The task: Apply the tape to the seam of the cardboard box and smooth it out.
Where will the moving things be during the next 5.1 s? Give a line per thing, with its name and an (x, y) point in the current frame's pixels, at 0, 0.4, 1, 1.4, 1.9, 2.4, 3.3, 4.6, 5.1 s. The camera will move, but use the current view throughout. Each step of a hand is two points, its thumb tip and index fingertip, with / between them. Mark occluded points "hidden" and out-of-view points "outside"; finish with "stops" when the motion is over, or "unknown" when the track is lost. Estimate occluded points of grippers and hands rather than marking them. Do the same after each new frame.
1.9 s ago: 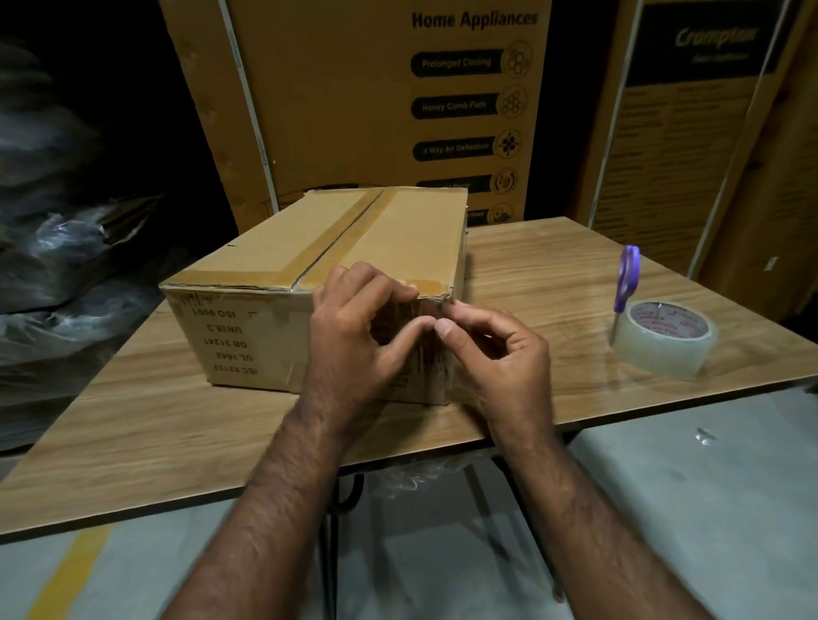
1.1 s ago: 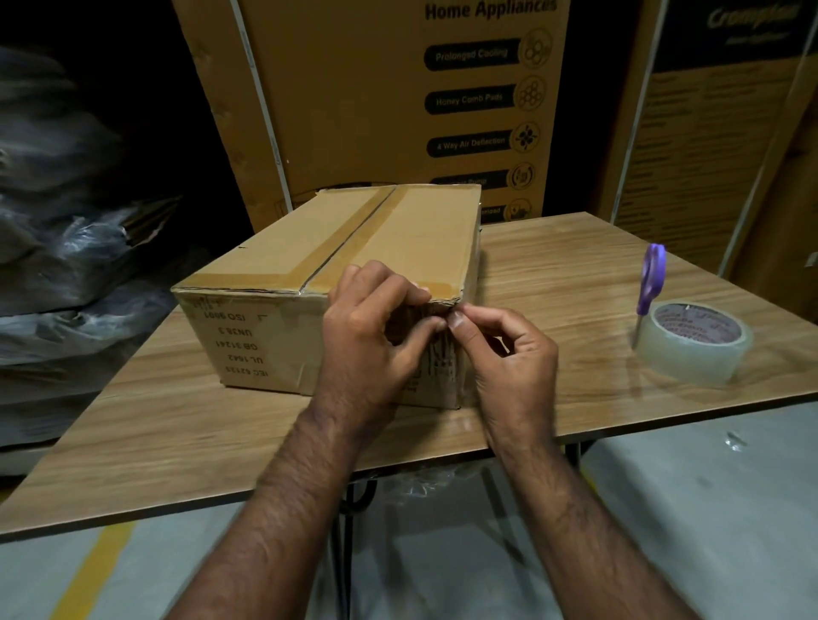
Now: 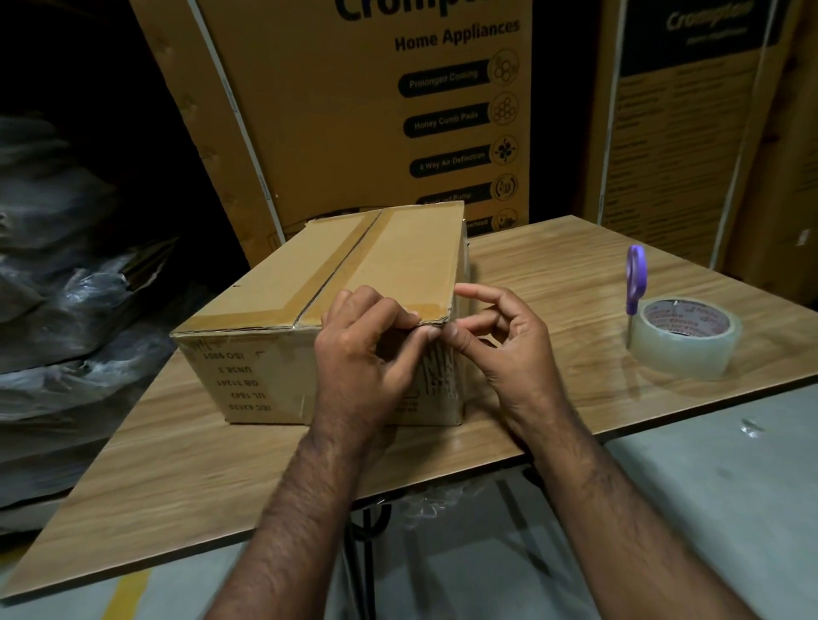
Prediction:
taped cardboard box: (332, 307) (331, 307) (330, 307) (331, 313) (328, 312) (327, 312) (319, 321) (315, 323) (324, 322)
left hand: (428, 324)/(405, 328) (429, 325)/(406, 326) (427, 328)/(403, 327) (430, 328)/(406, 325) (425, 327)/(403, 328) (422, 323)/(404, 326) (394, 346)/(405, 318) (402, 344)/(402, 317) (422, 344)/(407, 319)
right hand: (443, 327)/(459, 285) (446, 322)/(455, 287) (442, 309)/(446, 285) (489, 340)/(486, 313) (421, 355)/(461, 315) (431, 344)/(471, 294) (397, 405)/(443, 340) (392, 461)/(433, 356) (438, 422)/(459, 351)

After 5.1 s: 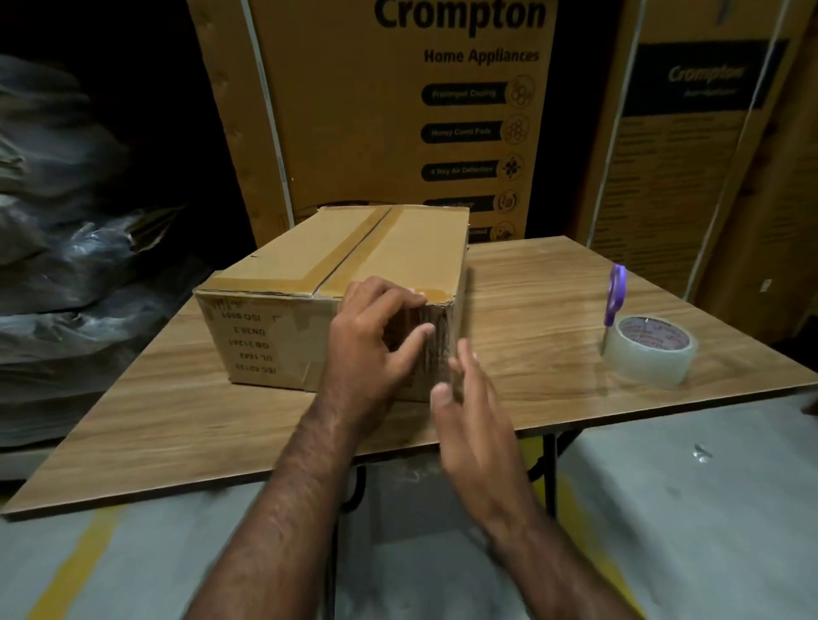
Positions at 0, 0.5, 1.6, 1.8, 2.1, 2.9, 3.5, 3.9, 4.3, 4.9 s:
left hand: (428, 324)/(417, 301) (420, 319)/(413, 298) (399, 313)/(412, 297) (401, 311)/(413, 295) (405, 318)/(411, 294) (404, 316)/(411, 295) (404, 317)/(410, 296) (382, 322)/(395, 304) (317, 352)/(329, 314) (298, 350)/(328, 316)
right hand: (439, 386)/(459, 334) (420, 367)/(457, 335) (437, 441)/(438, 359) (450, 474)/(444, 395) (433, 369)/(477, 296) (399, 445)/(430, 368) (402, 379)/(452, 322) (394, 377)/(444, 322) (309, 387)/(378, 321) (324, 392)/(396, 333)

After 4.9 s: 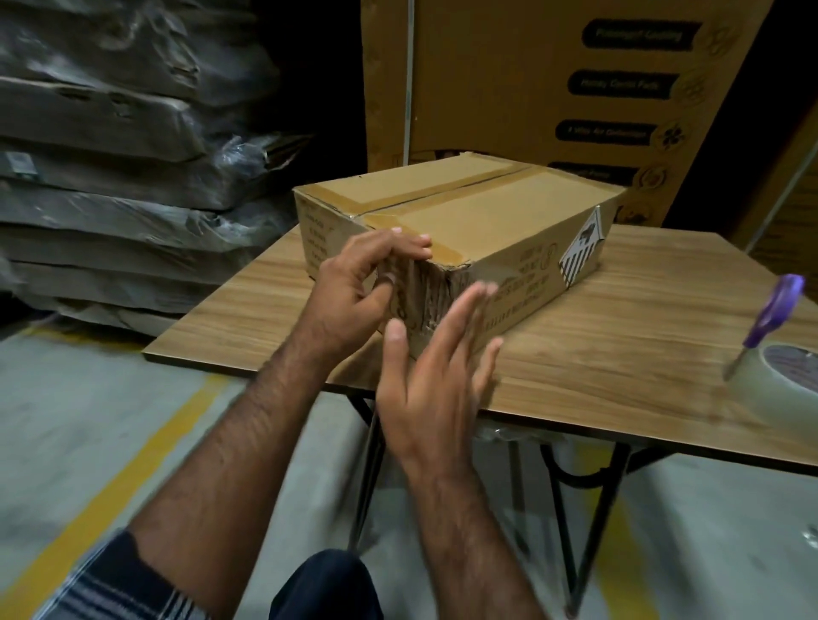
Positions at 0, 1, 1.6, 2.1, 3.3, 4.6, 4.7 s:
taped cardboard box: (452, 240) (446, 239) (436, 237) (435, 242) (431, 240) stops
left hand: (384, 282)/(420, 256) (387, 277)/(417, 253) (392, 275)/(420, 252) (411, 273)/(424, 252) (407, 272)/(423, 252) (435, 294)/(451, 238) (441, 293)/(458, 242)
right hand: (399, 326)/(485, 288) (381, 328)/(456, 281) (437, 301)/(493, 264) (463, 270)/(469, 246) (391, 338)/(465, 298) (456, 282)/(473, 244) (470, 284)/(481, 245)

